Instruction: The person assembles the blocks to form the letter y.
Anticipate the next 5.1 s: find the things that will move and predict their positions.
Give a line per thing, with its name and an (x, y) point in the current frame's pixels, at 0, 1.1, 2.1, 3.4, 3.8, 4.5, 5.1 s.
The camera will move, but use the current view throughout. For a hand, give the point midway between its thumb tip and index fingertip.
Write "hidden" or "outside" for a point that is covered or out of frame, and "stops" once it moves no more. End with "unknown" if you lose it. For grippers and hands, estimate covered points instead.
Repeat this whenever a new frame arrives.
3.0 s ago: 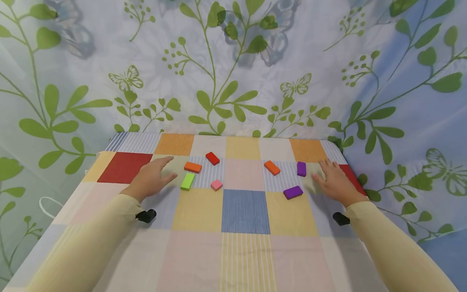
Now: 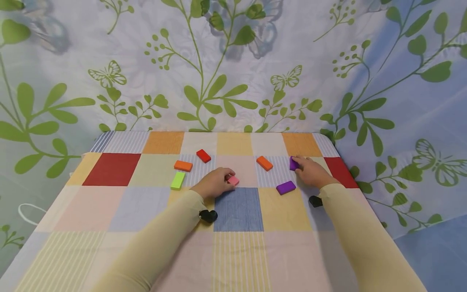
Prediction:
purple rectangular block: (293, 164) (293, 163) (263, 159) (243, 171) stops
right hand: (298, 164) (299, 164) (268, 160) (247, 174) stops

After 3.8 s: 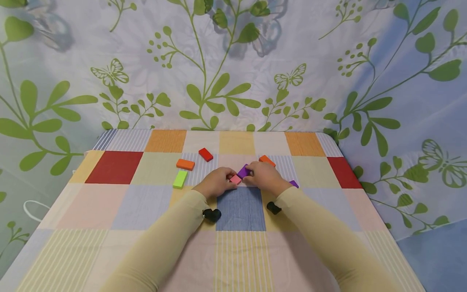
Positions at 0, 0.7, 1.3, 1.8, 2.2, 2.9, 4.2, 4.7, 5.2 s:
right hand: (248, 175) (247, 175) (248, 175) (249, 173) (249, 175) (259, 170) (290, 182) (293, 187) (293, 190)

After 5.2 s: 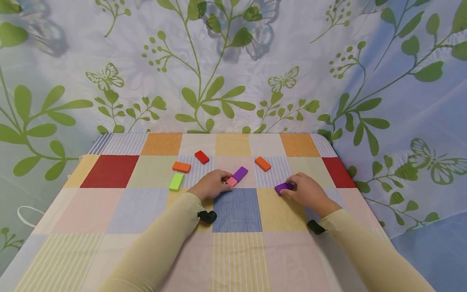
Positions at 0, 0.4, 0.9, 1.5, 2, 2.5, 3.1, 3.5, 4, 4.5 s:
purple rectangular block: (283, 187) (283, 188) (283, 188) (282, 188) (283, 188) (283, 187) (277, 183) (264, 174) (254, 165) (250, 164)
right hand: (289, 190) (287, 193) (287, 193) (287, 192) (287, 193) (287, 192) (280, 187) (267, 178) (257, 168) (253, 165)

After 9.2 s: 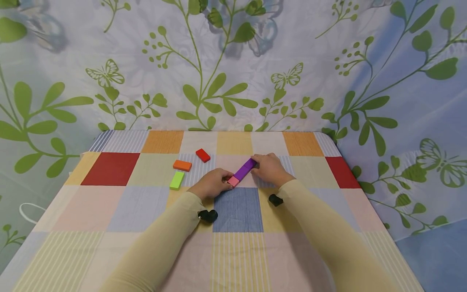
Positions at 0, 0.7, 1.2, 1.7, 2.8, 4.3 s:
left hand: (237, 182) (237, 182) (237, 182) (236, 181) (188, 161) (206, 156)
right hand: (255, 164) (254, 165) (254, 167) (246, 179) unknown

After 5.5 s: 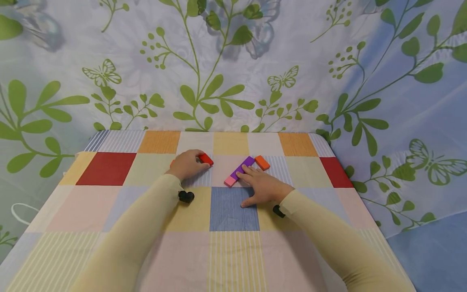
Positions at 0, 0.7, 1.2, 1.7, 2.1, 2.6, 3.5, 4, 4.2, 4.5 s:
red rectangular block: (207, 160) (213, 166) (217, 169) (219, 171) (220, 171) stops
left hand: (209, 161) (217, 167) (220, 171) (222, 173) (223, 173) (224, 170) (222, 171) (224, 171) (224, 171) (231, 176)

